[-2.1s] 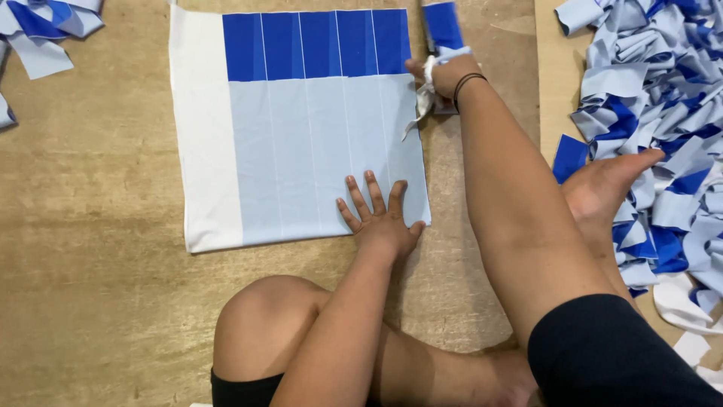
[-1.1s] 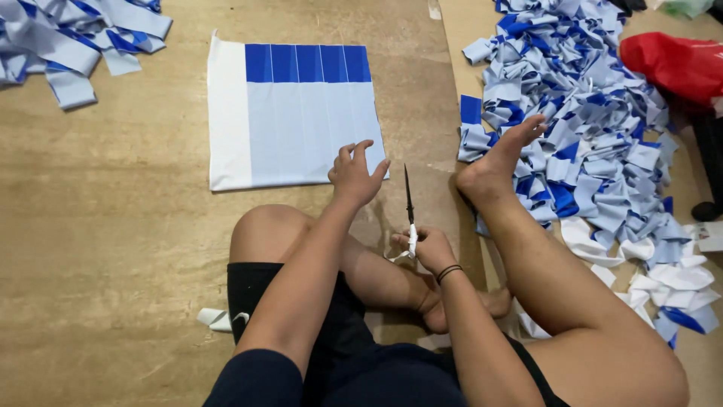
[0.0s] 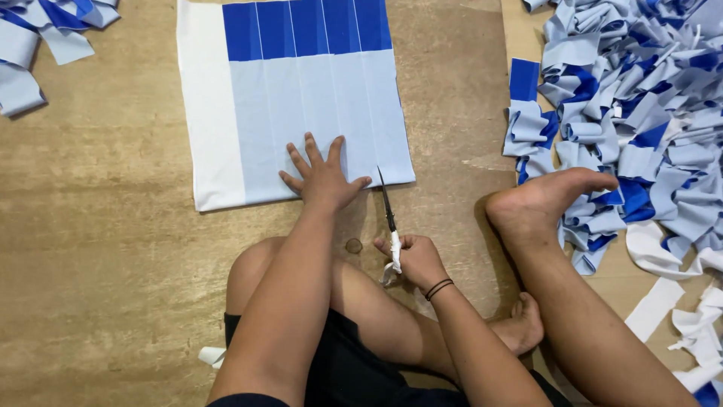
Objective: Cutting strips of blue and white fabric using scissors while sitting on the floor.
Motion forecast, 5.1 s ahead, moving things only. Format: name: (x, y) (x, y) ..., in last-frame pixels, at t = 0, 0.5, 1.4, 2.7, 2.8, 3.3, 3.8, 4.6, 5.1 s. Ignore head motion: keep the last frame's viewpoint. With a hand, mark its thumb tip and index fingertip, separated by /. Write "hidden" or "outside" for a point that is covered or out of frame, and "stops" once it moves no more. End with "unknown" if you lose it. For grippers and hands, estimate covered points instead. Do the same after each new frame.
scissors with white wrapped handles: (392, 226) (388, 218) (382, 184) (369, 134) (367, 126) (366, 106) (361, 95) (351, 67) (349, 44)
left hand: (369, 185)/(339, 140) (370, 190)/(338, 140) (369, 195)/(337, 143) (364, 192)/(334, 139) (364, 195)/(335, 142) (368, 192)/(334, 141) (365, 194)/(332, 141) (363, 197)/(330, 145) (365, 200)/(331, 144)
right hand: (375, 244)/(393, 260) (370, 235)/(387, 253) (362, 196)/(381, 216) (350, 144)/(375, 168) (350, 137)/(375, 164) (349, 121)/(373, 144) (345, 106)/(368, 128) (337, 77)/(362, 101) (332, 60)/(360, 85)

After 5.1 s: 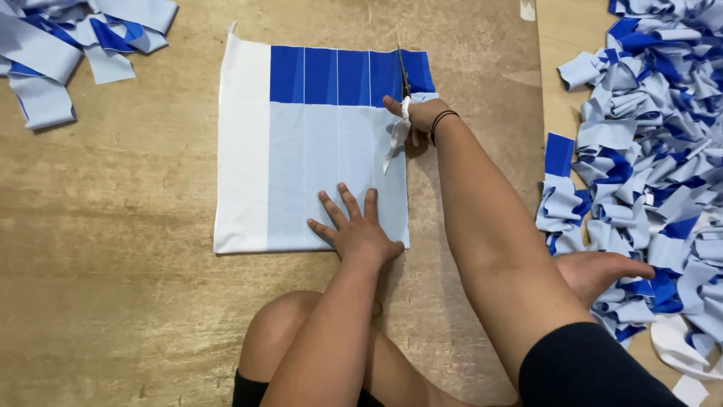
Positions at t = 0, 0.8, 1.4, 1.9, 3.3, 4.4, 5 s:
scissors with white wrapped handles: (407, 94) (458, 104) (511, 253) (466, 309) (458, 310) stops
blue and white fabric sheet: (313, 149) (313, 149) (313, 149) (313, 149) (343, 210) (528, 87) (359, 154)
two-tone blue fabric strip: (420, 84) (483, 86) (593, 230) stops
left hand: (401, 251)/(370, 188) (410, 243)/(372, 182) (408, 256)/(372, 191) (405, 243)/(372, 191) (214, 291)/(188, 273) (93, 49)/(112, 42) (274, 238)/(271, 225)
right hand: (380, 102)/(404, 129) (434, 107)/(449, 129) (499, 270)/(513, 271) (469, 322)/(471, 324) (501, 291)/(508, 255) outside (450, 230)/(456, 225)

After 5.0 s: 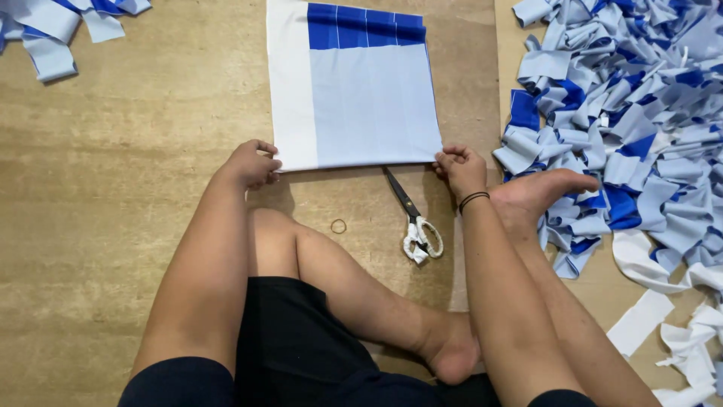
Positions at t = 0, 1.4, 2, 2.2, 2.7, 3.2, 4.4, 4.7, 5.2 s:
scissors with white wrapped handles: (413, 216) (413, 216) (413, 216) (413, 216) (413, 216) (413, 216) (407, 188) (411, 199) (437, 212)
blue and white fabric sheet: (352, 90) outside (376, 67) (373, 60) (379, 62) (374, 63) (350, 63) stops
right hand: (437, 153)/(444, 149) outside (464, 125)/(468, 130) (462, 126)/(470, 126) (467, 132)/(474, 129) (460, 132)/(468, 129) (410, 214)/(420, 197) (410, 232)/(423, 223) (440, 244)/(443, 234)

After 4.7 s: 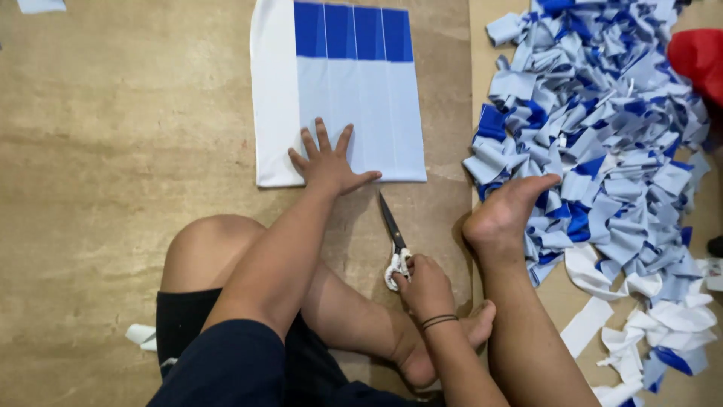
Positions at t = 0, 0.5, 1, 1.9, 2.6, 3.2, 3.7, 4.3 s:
scissors with white wrapped handles: (399, 245) (421, 257) (420, 243) (408, 210) (407, 172) (408, 166) (407, 137) (407, 129)
left hand: (377, 179)/(347, 127) (382, 184)/(350, 126) (380, 187)/(347, 129) (380, 188)/(347, 129) (384, 182)/(351, 121) (387, 183)/(352, 123) (389, 186)/(353, 125) (389, 189)/(357, 128)
right hand: (395, 277)/(409, 267) (424, 290)/(426, 277) (418, 266)/(414, 272) (392, 223)/(398, 240) (392, 189)/(404, 209) (389, 171)/(404, 190) (386, 149)/(402, 174) (386, 134)/(406, 158)

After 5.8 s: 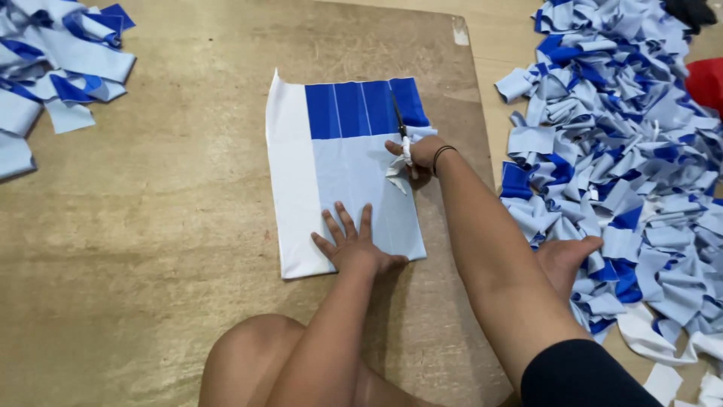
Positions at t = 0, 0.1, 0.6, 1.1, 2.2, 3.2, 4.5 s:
scissors with white wrapped handles: (403, 133) (408, 139) (401, 117) (499, 170) (436, 345) (433, 350) (417, 303)
two-tone blue fabric strip: (415, 118) (415, 118) (415, 118) (520, 157) (525, 242) stops
left hand: (407, 267)/(365, 207) (408, 268)/(366, 208) (411, 268)/(370, 206) (413, 264)/(371, 201) (382, 259)/(350, 214) (379, 269)/(344, 210) (380, 264)/(344, 203)
right hand: (387, 147)/(408, 169) (387, 148)/(408, 167) (385, 128)/(409, 149) (477, 156)/(487, 181) (422, 365)/(430, 376) (421, 371)/(429, 378) (399, 317)/(413, 336)

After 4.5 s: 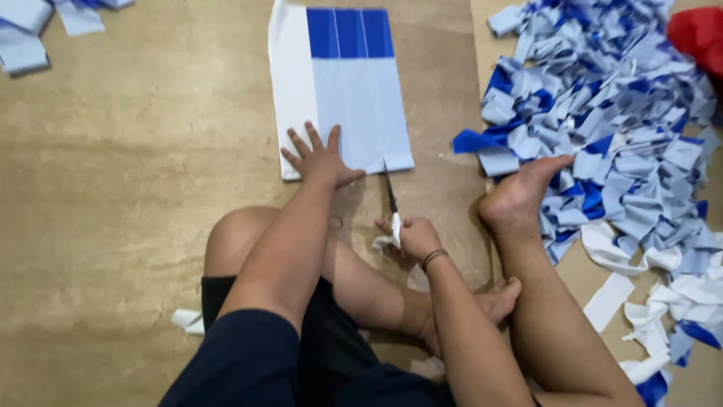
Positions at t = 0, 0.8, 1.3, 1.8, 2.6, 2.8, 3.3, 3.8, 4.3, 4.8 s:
scissors with white wrapped handles: (394, 209) (391, 186) (388, 176) (386, 146) (383, 126) (382, 116) (381, 97) (377, 86) (374, 65) (372, 52)
left hand: (364, 176)/(335, 123) (365, 183)/(334, 131) (369, 184)/(335, 129) (371, 187)/(335, 132) stops
right hand: (377, 219)/(390, 238) (374, 201)/(392, 222) (370, 181)/(385, 199) (368, 157)/(386, 179) (365, 136)/(383, 156) (363, 130)/(380, 150) (362, 107)/(383, 130) (358, 94)/(379, 114) (357, 75)/(379, 102) (351, 61)/(374, 81)

